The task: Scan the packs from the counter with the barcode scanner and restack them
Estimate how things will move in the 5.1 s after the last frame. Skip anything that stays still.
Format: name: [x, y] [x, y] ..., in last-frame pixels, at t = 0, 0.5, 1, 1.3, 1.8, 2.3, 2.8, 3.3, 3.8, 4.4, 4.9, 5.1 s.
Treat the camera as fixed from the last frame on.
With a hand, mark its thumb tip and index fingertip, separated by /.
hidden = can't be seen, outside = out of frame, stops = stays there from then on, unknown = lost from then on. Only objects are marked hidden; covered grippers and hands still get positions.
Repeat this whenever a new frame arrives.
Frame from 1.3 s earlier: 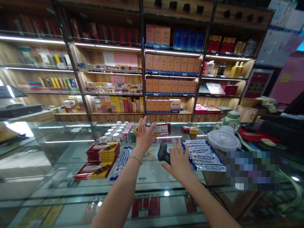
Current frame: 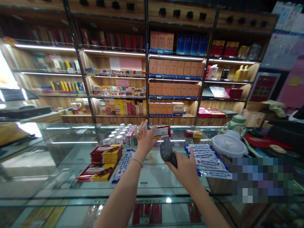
black handheld barcode scanner: [170, 157] [168, 162] [174, 168] stops
red and yellow chocolate pack: [161, 132] [161, 132] [162, 132] [163, 133] [167, 135] [174, 132] [169, 136] [170, 134] [167, 133] [170, 133] [168, 133] [157, 133]
left hand: [157, 138]/[156, 127] [158, 138]/[156, 127] [158, 138]/[157, 127] [158, 140]/[157, 127] [161, 141]/[161, 128] [165, 137]/[163, 129] [170, 140]/[168, 140] [160, 132]/[160, 134] [157, 130]/[157, 131] [164, 140]/[159, 124] [157, 139]/[158, 125] [146, 139]/[147, 124]
right hand: [166, 160]/[171, 155] [165, 165]/[171, 158] [172, 145]/[173, 137] [175, 139]/[173, 127] [173, 140]/[174, 130] [173, 139]/[178, 128] [169, 143]/[171, 133] [178, 138]/[180, 129] [175, 142]/[178, 129] [177, 140]/[179, 130] [177, 138]/[178, 128] [168, 139]/[169, 128]

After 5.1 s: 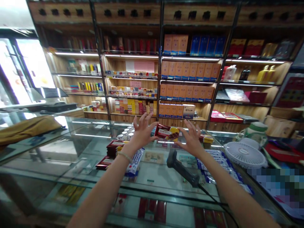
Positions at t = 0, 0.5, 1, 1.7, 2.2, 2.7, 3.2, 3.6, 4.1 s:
red and yellow chocolate pack: [166, 133] [128, 144] [113, 161] [112, 165] [114, 160] stops
left hand: [156, 138]/[157, 124] [119, 150]/[120, 137] [100, 167]/[105, 154] [102, 170]/[105, 152] [123, 148]/[122, 133] [160, 133]/[158, 125] [181, 129]/[177, 122] [190, 128]/[185, 121] [199, 130]/[194, 126]
right hand: [176, 140]/[178, 130] [137, 153]/[142, 141] [117, 170]/[127, 158] [117, 172]/[125, 157] [136, 156]/[138, 139] [173, 141]/[174, 129] [192, 133]/[195, 124] [200, 134]/[203, 127] [205, 138]/[210, 132]

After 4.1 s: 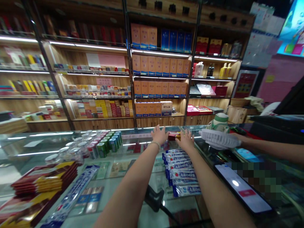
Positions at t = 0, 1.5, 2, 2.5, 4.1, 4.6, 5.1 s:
red and yellow chocolate pack: [175, 134] [160, 127] [138, 136] [139, 142] [130, 148] [133, 142] [133, 143]
right hand: [177, 138]/[182, 131] [168, 130]/[168, 130] [147, 138]/[148, 138] [148, 141]/[148, 143] unknown

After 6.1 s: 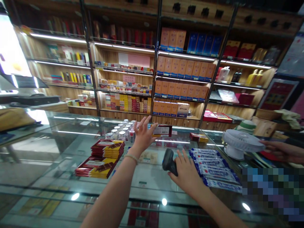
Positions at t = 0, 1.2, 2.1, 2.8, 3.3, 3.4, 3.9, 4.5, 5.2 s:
black handheld barcode scanner: [171, 166] [179, 144] [169, 158] [170, 173] stops
red and yellow chocolate pack: [161, 130] [158, 129] [158, 128] [158, 125] [145, 122] [141, 123] [128, 131] [113, 137] [92, 147]
left hand: [156, 137]/[157, 125] [153, 136]/[152, 123] [153, 136]/[152, 123] [154, 132]/[151, 119] [142, 131]/[136, 118] [139, 133]/[132, 120] [130, 150]/[127, 134] [91, 137]/[94, 140] [75, 142]/[77, 148]
right hand: [171, 173]/[174, 163] [174, 150]/[174, 148] [166, 165]/[169, 157] [169, 135]/[168, 129] [154, 131]/[154, 122] [150, 132]/[149, 121] [123, 143]/[127, 123] [103, 149]/[113, 132] [93, 159]/[104, 141]

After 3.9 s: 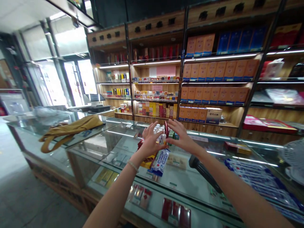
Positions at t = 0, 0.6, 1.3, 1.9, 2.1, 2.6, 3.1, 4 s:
red and yellow chocolate pack: [166, 131] [156, 135] [142, 141] [143, 153] [143, 157] stops
left hand: [168, 146]/[164, 134] [143, 134]/[144, 136] [134, 136]/[134, 140] [134, 147]/[133, 152] [136, 150]/[133, 156] [139, 152]/[135, 158] [138, 157]/[134, 155] [138, 164]/[134, 158]
right hand: [165, 140]/[165, 125] [151, 142]/[156, 131] [144, 149]/[149, 137] [146, 159]/[151, 149] [146, 162]/[152, 151] [147, 163]/[153, 155] [149, 165]/[157, 157] [148, 167]/[154, 158]

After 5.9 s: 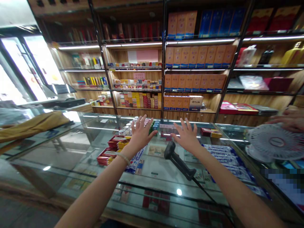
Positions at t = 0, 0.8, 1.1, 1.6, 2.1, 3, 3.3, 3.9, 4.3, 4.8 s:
red and yellow chocolate pack: [211, 132] [211, 132] [211, 132] [210, 129] [210, 128] [174, 120] [168, 125] [169, 127] [168, 130] [163, 131]
left hand: [156, 130]/[152, 120] [193, 122]/[186, 115] [202, 124]/[194, 118] [208, 132]/[200, 128] [205, 129]/[200, 129] [166, 124]/[164, 119] [159, 130]/[158, 123] [162, 134]/[158, 120] [164, 139]/[163, 124] [164, 136]/[160, 125]
right hand: [172, 133]/[174, 124] [208, 125]/[211, 121] [212, 128]/[216, 122] [212, 133]/[220, 131] [214, 129]/[216, 130] [181, 125]/[182, 121] [176, 129]/[176, 129] [178, 129]/[175, 130] [175, 131]/[174, 133] [166, 136]/[166, 136]

